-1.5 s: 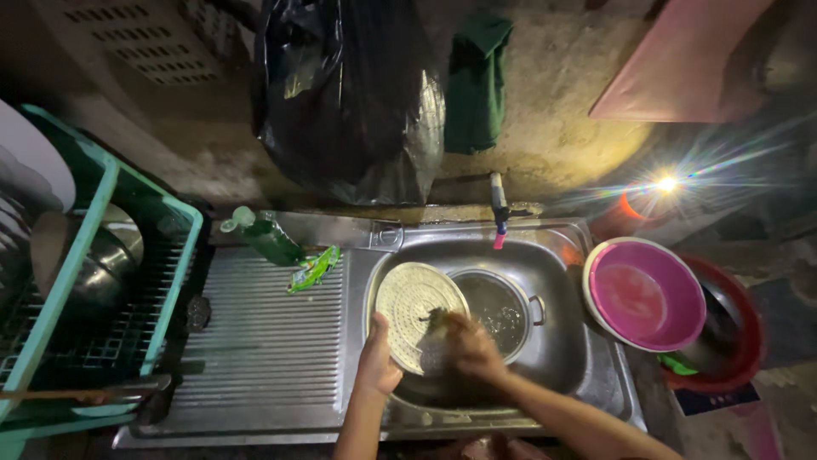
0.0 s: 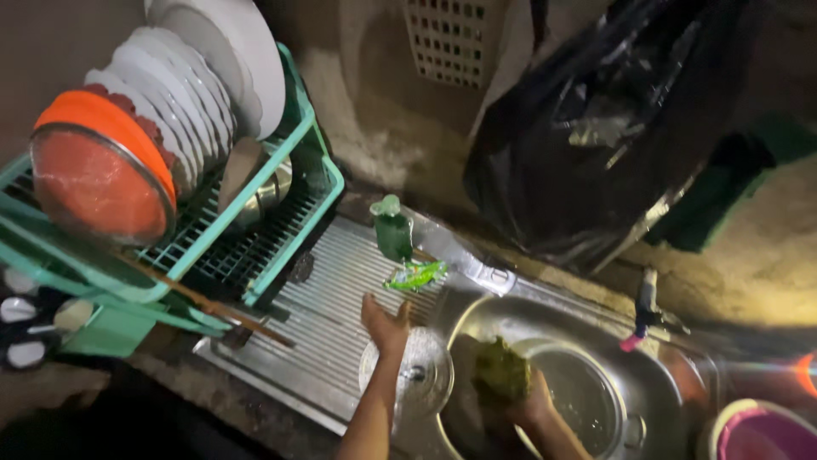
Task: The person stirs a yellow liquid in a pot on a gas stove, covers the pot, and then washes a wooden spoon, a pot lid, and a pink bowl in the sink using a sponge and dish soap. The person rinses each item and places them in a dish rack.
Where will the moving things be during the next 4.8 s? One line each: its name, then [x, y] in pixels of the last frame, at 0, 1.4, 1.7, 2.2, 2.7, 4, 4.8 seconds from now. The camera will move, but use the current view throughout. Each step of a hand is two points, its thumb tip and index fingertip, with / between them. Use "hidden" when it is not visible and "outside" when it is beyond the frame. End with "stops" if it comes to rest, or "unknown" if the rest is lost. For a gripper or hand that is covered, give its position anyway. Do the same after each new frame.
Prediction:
olive green scouring sponge: [500, 373] [514, 350] [515, 358] [524, 365] [521, 366] [527, 365] [521, 374]
green dish soap bottle: [393, 231] [417, 318] [416, 323] [436, 312] [443, 309] [439, 319] [423, 308]
left hand: [409, 302]/[367, 291] [450, 335]/[460, 276] [453, 346]/[484, 297] [466, 348]/[515, 304] [468, 352]/[519, 306] [457, 352]/[496, 305] [438, 330]/[428, 278]
right hand: [512, 360]/[493, 350] [529, 341]/[512, 327] [532, 346]/[512, 330] [546, 349]/[525, 329] [550, 354]/[523, 330] [548, 352]/[526, 330] [546, 364]/[518, 360]

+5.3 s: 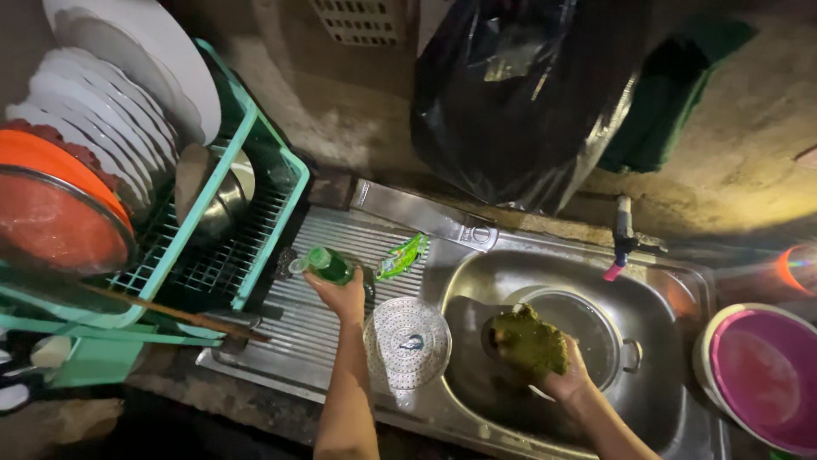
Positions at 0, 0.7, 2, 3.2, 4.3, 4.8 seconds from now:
round metal pot lid: [407, 342] [409, 339] [492, 325] [496, 313] [511, 309] [472, 309]
olive green scouring sponge: [527, 342] [519, 340] [508, 339] [502, 344] [493, 323] [543, 350]
left hand: [360, 267]/[312, 261] [413, 315]/[352, 302] [434, 315]/[462, 302] [439, 316]/[476, 310] [446, 307]/[490, 310] [433, 302]/[440, 292]
right hand: [553, 332]/[532, 324] [533, 321]/[509, 319] [492, 356]/[486, 340] [497, 356]/[497, 330] [482, 333]/[482, 308] [524, 346]/[524, 329]

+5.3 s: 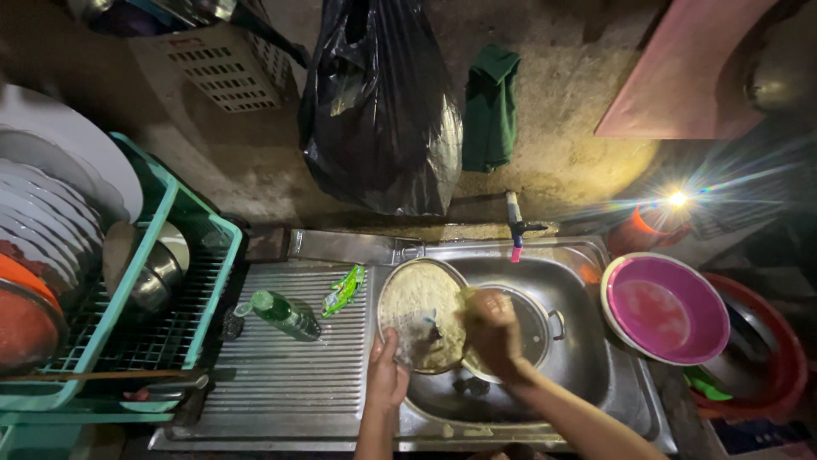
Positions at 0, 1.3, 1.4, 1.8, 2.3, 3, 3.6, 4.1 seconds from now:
round metal pot lid: [424, 316] [447, 363] [443, 349] [434, 306] [404, 321] [413, 335] [411, 345] [418, 342]
olive green scouring sponge: [479, 317] [440, 317] [449, 282] [465, 351] [580, 312] [645, 299] stops
left hand: [391, 332]/[392, 317] [420, 337]/[422, 328] [413, 333]/[415, 324] [395, 315]/[390, 307] [377, 328]/[371, 321] [396, 327]/[391, 319] [402, 327]/[399, 317] [405, 329]/[402, 316]
right hand: [452, 321]/[458, 305] [424, 322]/[415, 308] [437, 290]/[432, 280] [467, 326]/[458, 333] [589, 293]/[576, 296] [543, 318]/[532, 321] [470, 320]/[461, 315] [454, 307]/[447, 304]

